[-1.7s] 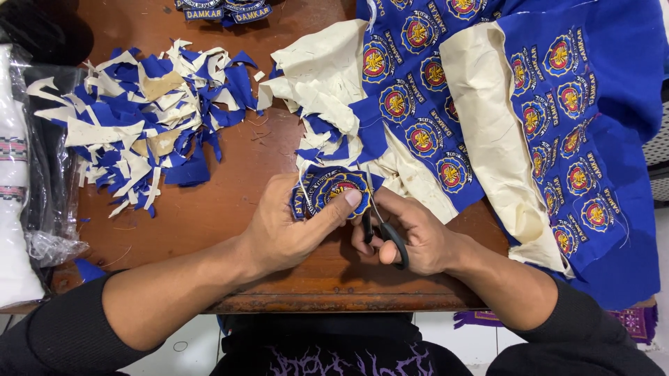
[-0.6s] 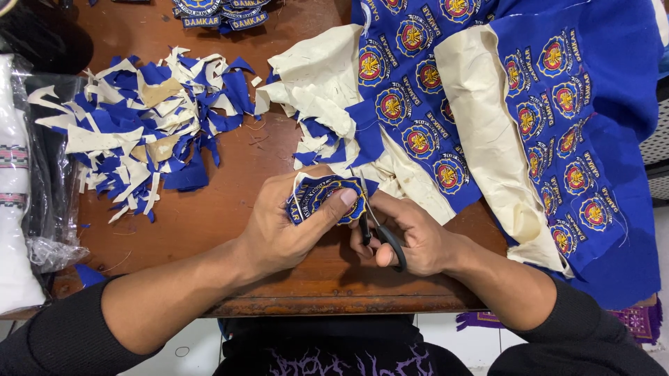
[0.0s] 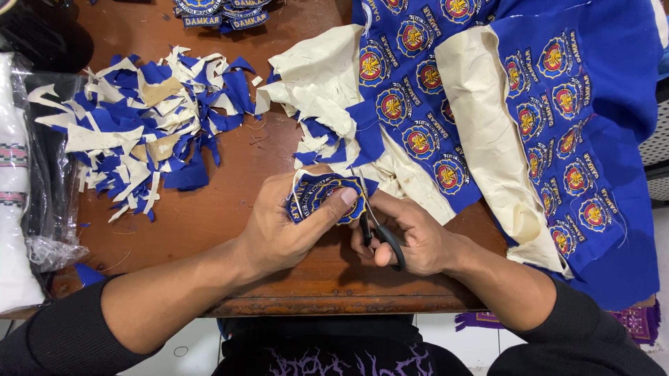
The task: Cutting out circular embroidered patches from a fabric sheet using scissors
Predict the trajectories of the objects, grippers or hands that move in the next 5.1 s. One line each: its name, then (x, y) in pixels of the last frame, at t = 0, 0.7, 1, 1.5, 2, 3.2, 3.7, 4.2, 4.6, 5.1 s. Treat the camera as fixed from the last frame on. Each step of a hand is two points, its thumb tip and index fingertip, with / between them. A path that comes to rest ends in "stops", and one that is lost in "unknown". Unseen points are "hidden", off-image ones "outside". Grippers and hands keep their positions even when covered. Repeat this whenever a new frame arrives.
blue embroidered patch: (329, 196) (331, 199) (329, 199) (330, 188) (327, 181) (328, 180) (328, 183) stops
right hand: (376, 262)/(353, 230) (387, 266)/(343, 211) (385, 264)/(348, 210) (378, 255)/(351, 207) (378, 255)/(354, 214) (369, 253)/(354, 216) (364, 256)/(350, 217) (367, 256)/(351, 218) (365, 256)/(347, 217) (361, 251)/(347, 218)

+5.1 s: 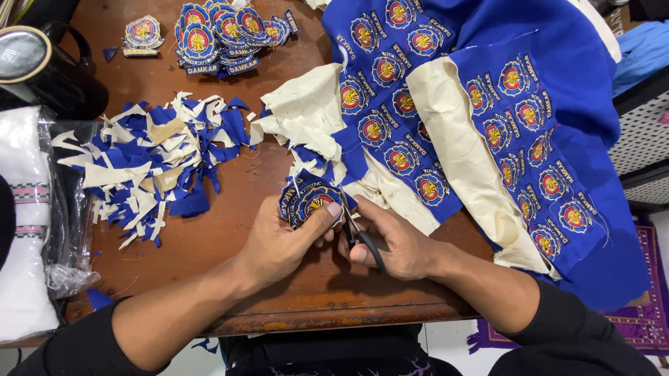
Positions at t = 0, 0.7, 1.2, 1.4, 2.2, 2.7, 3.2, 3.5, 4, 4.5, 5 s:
right hand: (346, 257)/(334, 230) (346, 258)/(336, 232) (361, 255)/(332, 224) (358, 252)/(331, 224) (353, 254)/(337, 230) (350, 252)/(338, 234) (353, 251)/(344, 236) (353, 253)/(343, 238) (355, 253)/(342, 238) stops

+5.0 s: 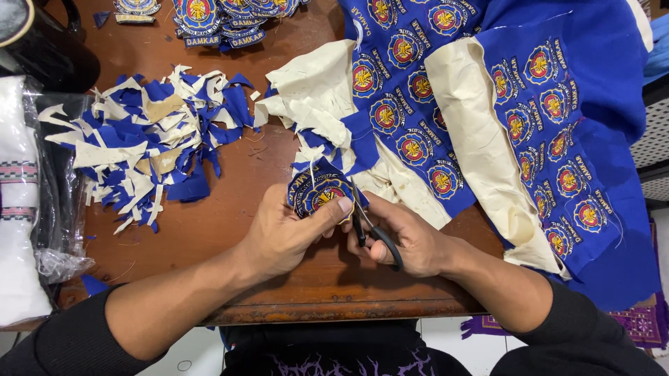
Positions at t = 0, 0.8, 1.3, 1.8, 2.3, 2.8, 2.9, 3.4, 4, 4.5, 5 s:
blue embroidered patch: (322, 193) (323, 193) (320, 202) (322, 203) (323, 204) (323, 203) (323, 204) (324, 203) (327, 204) (327, 204) (332, 209)
left hand: (350, 199)/(339, 223) (348, 200)/(338, 226) (347, 192)/(339, 224) (341, 197)/(335, 224) (344, 199)/(340, 227) (346, 197)/(342, 228) (347, 197)/(343, 227) (346, 197)/(342, 229) (349, 197)/(341, 238) (349, 198)/(338, 239) (354, 203)/(344, 244)
right hand: (373, 256)/(343, 229) (368, 255)/(343, 232) (369, 256)/(346, 235) (365, 254)/(336, 220) (366, 255)/(340, 225) (364, 254)/(338, 226) (362, 254)/(339, 225) (363, 248)/(338, 217) (357, 252)/(333, 212) (354, 246)/(335, 210) (368, 257)/(336, 217)

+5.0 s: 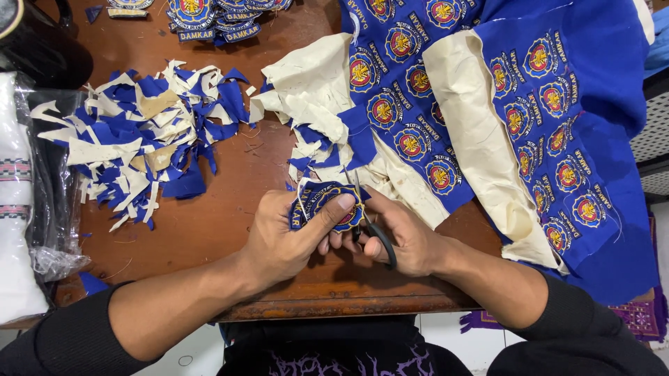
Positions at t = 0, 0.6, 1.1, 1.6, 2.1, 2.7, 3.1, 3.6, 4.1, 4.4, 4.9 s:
blue embroidered patch: (327, 206) (324, 206) (324, 202) (316, 168) (313, 159) (301, 131) (303, 136) (304, 142) (299, 140) (293, 137) (291, 139)
black-handled scissors: (366, 220) (363, 220) (362, 218) (357, 210) (352, 208) (372, 237) (364, 240) (358, 192) (344, 220) (341, 224) (340, 218)
left hand: (349, 199)/(339, 241) (346, 200)/(336, 241) (347, 198)/(337, 228) (326, 176)/(323, 185) (318, 163)/(323, 162) (304, 141)/(309, 146) (315, 150)/(308, 146) (321, 163)/(317, 161) (311, 156)/(312, 150) (305, 148)/(304, 156) (307, 165)/(304, 152)
right hand: (364, 254)/(332, 214) (358, 252)/(338, 215) (350, 245)/(344, 214) (348, 239)/(345, 218) (349, 235)/(338, 208) (368, 287)/(329, 216) (351, 303)/(328, 214) (344, 218)/(331, 192) (338, 249)/(326, 220) (334, 258)/(330, 231) (343, 249)/(339, 216)

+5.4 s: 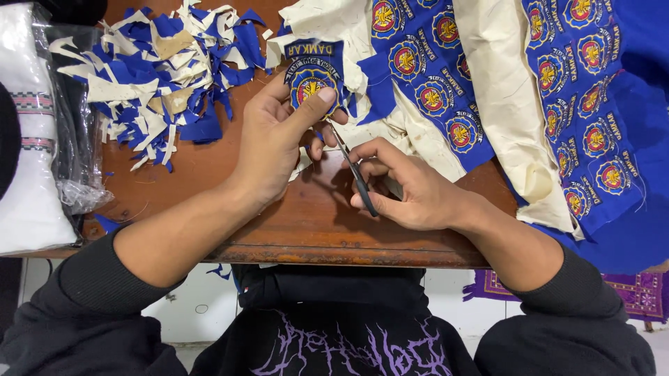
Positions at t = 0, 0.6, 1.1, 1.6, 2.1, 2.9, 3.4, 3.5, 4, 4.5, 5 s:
blue embroidered patch: (314, 77) (309, 78) (302, 72) (297, 70) (310, 82) (334, 96) (336, 101) (335, 101) (335, 101) stops
black-handled scissors: (353, 169) (359, 152) (368, 156) (366, 155) (368, 150) (378, 148) stops
left hand: (330, 93)/(329, 90) (330, 95)/(322, 78) (320, 88)/(310, 76) (317, 83)/(306, 80) (328, 94)/(326, 91) (352, 113)/(344, 128) (353, 118)/(345, 127) (352, 118)/(347, 126) (353, 119)/(345, 132) (352, 115)/(344, 136) (351, 112)/(348, 140)
right hand: (355, 201)/(351, 167) (359, 171)/(346, 150) (364, 180)/(359, 152) (365, 174)/(352, 157) (372, 171)/(357, 153) (384, 162)/(362, 153) (390, 162)/(362, 153) (393, 163)/(361, 153) (391, 167)/(362, 156) stops

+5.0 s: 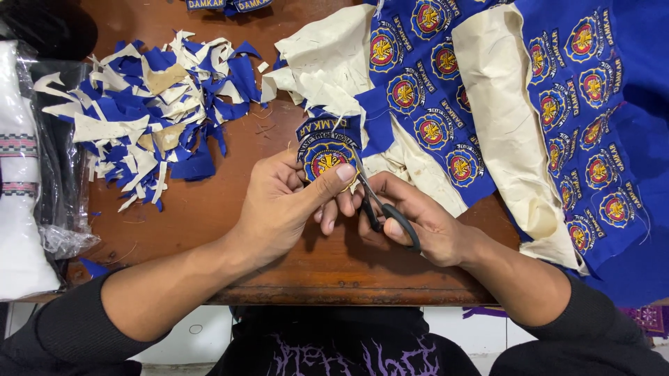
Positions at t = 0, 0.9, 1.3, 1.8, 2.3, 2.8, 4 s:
blue embroidered patch: (328, 154) (333, 164) (331, 163) (336, 171) stops
left hand: (350, 168)/(347, 195) (352, 177)/(344, 196) (354, 177)/(341, 196) (354, 183)/(339, 210) (354, 180)/(340, 208) (353, 182)/(343, 200) (356, 180)/(339, 210)
right hand: (390, 227)/(358, 212) (390, 236)/(351, 215) (389, 233)/(353, 214) (392, 239)/(350, 215) (382, 238)/(353, 218) (380, 240)/(346, 220) (373, 235)/(349, 217)

